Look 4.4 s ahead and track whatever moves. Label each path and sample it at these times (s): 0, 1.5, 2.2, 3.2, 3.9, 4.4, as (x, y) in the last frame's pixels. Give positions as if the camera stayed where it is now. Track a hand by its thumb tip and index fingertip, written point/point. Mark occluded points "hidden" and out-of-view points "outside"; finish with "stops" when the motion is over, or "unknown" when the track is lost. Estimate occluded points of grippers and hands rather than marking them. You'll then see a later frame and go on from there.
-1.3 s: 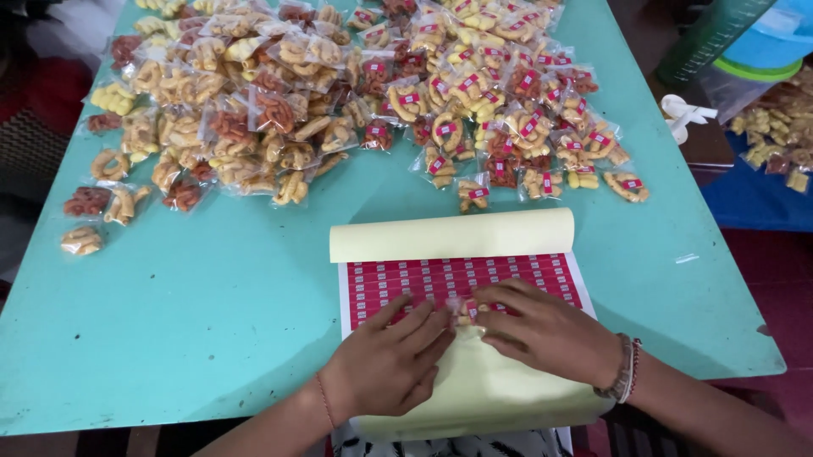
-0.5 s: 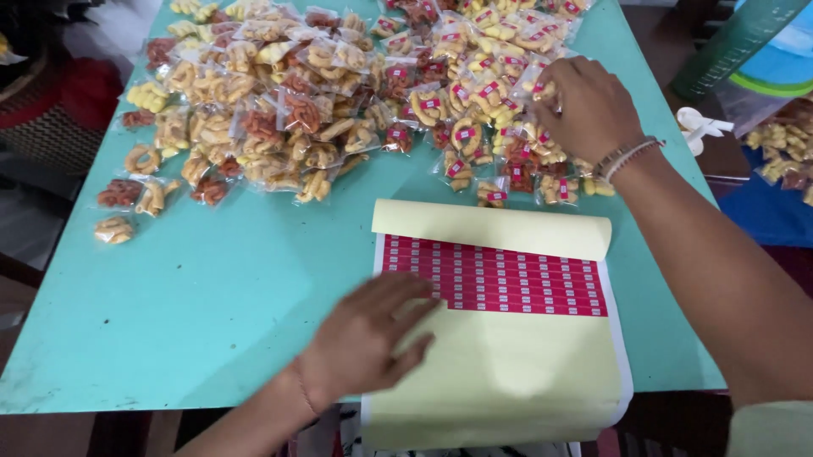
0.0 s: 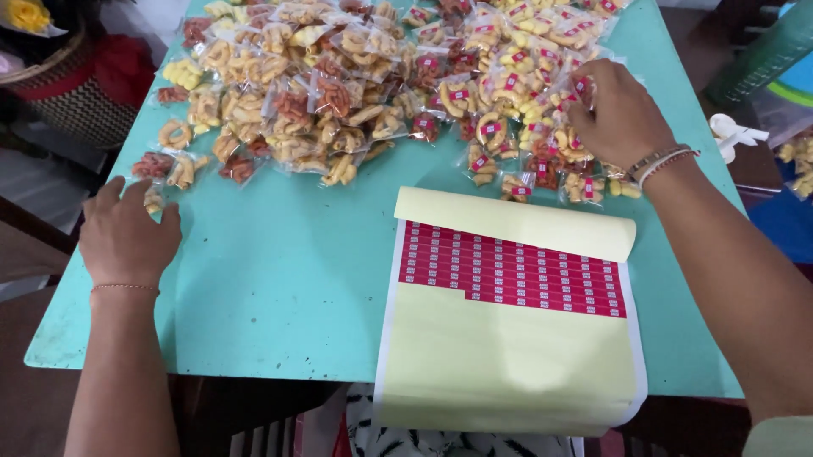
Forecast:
clear packet of yellow snacks: (147, 201) (454, 277) (446, 285) (426, 271) (425, 275) (435, 279)
left hand: (169, 208)/(146, 181) (439, 307)/(462, 284) (438, 314)/(448, 288) (418, 292)/(431, 267) (424, 301)/(414, 270) (438, 303)/(434, 278)
right hand: (572, 101)/(578, 77) (540, 320)/(536, 289) (472, 302)/(490, 304) (503, 312)/(483, 315) (502, 315)/(485, 321) (472, 299)/(488, 314)

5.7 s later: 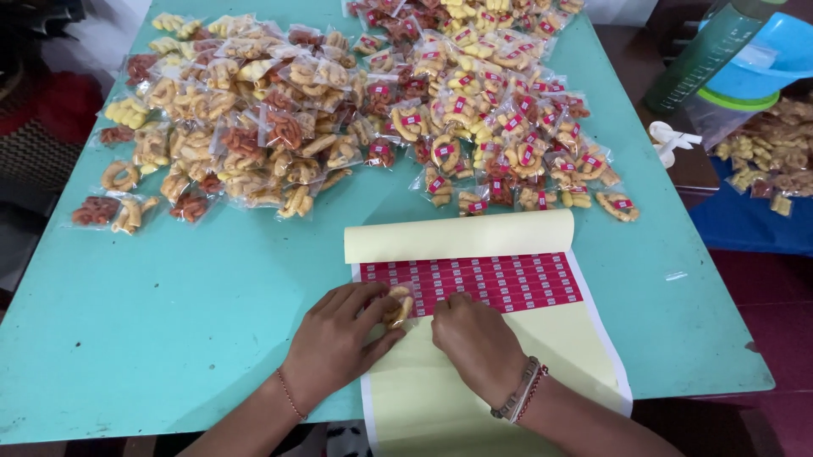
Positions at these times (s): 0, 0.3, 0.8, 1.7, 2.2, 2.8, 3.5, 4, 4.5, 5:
clear packet of yellow snacks: (398, 305) (399, 306) (398, 305) (399, 305) (405, 302) (409, 294) (406, 295) (411, 298) (421, 304) (423, 296)
small red label sticker: hidden hidden hidden hidden hidden hidden hidden (453, 306) (450, 291) (427, 312)
left hand: (403, 327)/(394, 303) (403, 329)/(396, 303) (402, 328)/(395, 302) (402, 326)/(397, 301) (395, 332)/(398, 300) (410, 319)/(406, 284) (407, 320)/(400, 286) (413, 330)/(408, 298) (415, 336)/(420, 302) (411, 337)/(421, 311)
right hand: (468, 328)/(455, 338) (457, 319)/(462, 338) (451, 319)/(459, 337) (454, 319)/(457, 339) (461, 316)/(459, 339) (438, 324)/(440, 319) (464, 314)/(453, 332) (452, 306)/(460, 307) (452, 292)/(459, 288) (430, 295)/(436, 302)

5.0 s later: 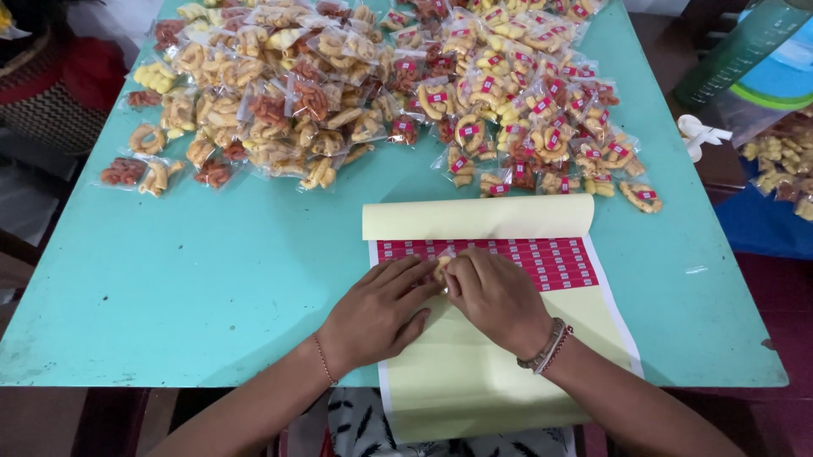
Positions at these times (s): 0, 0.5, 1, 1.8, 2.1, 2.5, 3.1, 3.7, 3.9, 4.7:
small red label sticker: (446, 287) hidden hidden hidden hidden hidden (460, 259) stops
right hand: (451, 271)/(455, 278) (444, 273)/(451, 280) (440, 275)/(450, 278) (441, 277)/(444, 274) (442, 280)/(444, 274) (446, 278)/(452, 279) (468, 263)/(472, 261) (467, 260)/(472, 259) (466, 260)/(471, 259) (464, 266)/(468, 266)

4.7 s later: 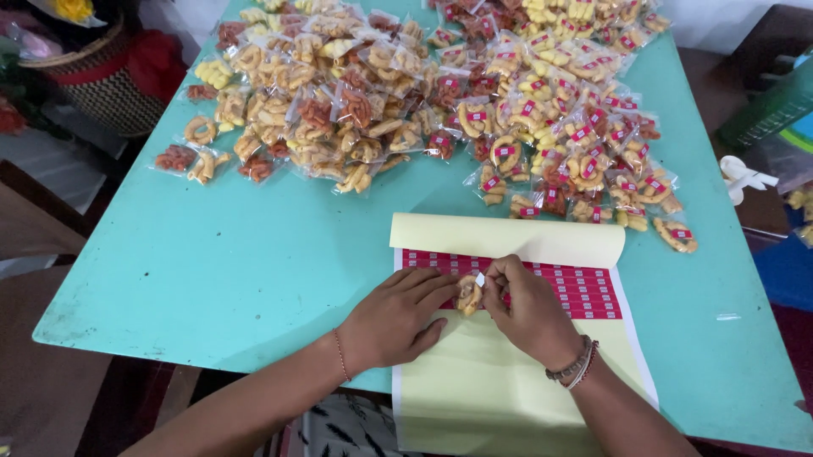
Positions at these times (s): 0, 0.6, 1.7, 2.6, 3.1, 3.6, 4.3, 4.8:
right hand: (488, 284)/(492, 285) (484, 285)/(490, 286) (485, 298)/(491, 299) (472, 299)/(479, 297) (479, 300)/(490, 308) (488, 295)/(494, 290) (491, 299)/(496, 295) (486, 303)/(491, 306)

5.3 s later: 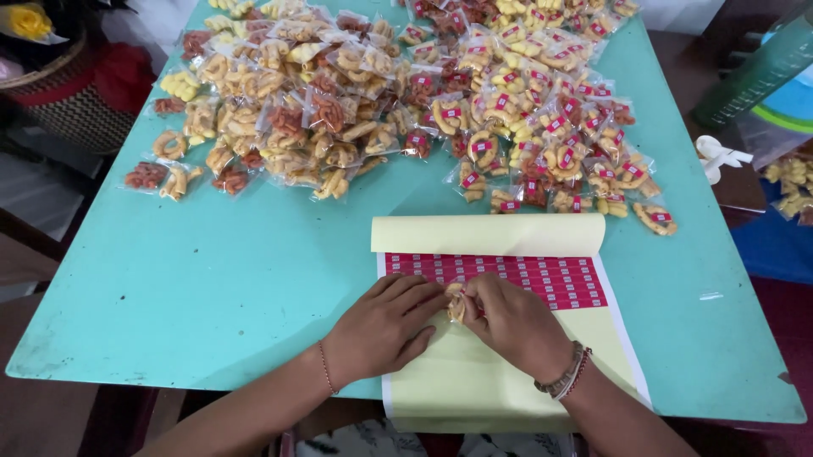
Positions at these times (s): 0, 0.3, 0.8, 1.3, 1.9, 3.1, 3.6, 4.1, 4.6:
left hand: (435, 329)/(450, 298) (435, 329)/(450, 298) (436, 330)/(451, 298) (436, 329)/(450, 298) (435, 329)/(447, 299) (437, 330)/(449, 298) (437, 330)/(451, 304) (439, 336)/(454, 303) (444, 337)/(459, 320)
right hand: (467, 303)/(476, 302) (464, 304)/(474, 299) (468, 303)/(477, 300) (469, 303)/(477, 298) (463, 306)/(471, 302) (469, 306)/(478, 305) (468, 305)/(479, 309) (476, 298)/(483, 293) (480, 290)/(486, 286)

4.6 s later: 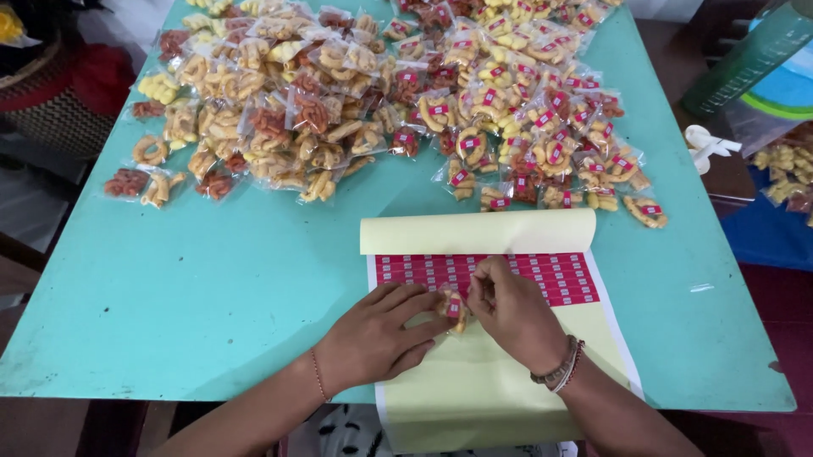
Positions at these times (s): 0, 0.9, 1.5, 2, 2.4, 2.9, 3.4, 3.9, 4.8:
small red label sticker: (453, 307) (454, 304) (453, 299) (465, 279) (462, 296) (459, 298) (456, 300) (453, 303) (453, 312)
right hand: (472, 289)/(478, 285) (464, 320)/(458, 299) (458, 302)/(462, 300) (472, 280)/(471, 277) (462, 294)/(467, 292) (458, 300)/(457, 292) (457, 305)/(456, 296) (460, 315)/(460, 308) (462, 333)/(454, 314)

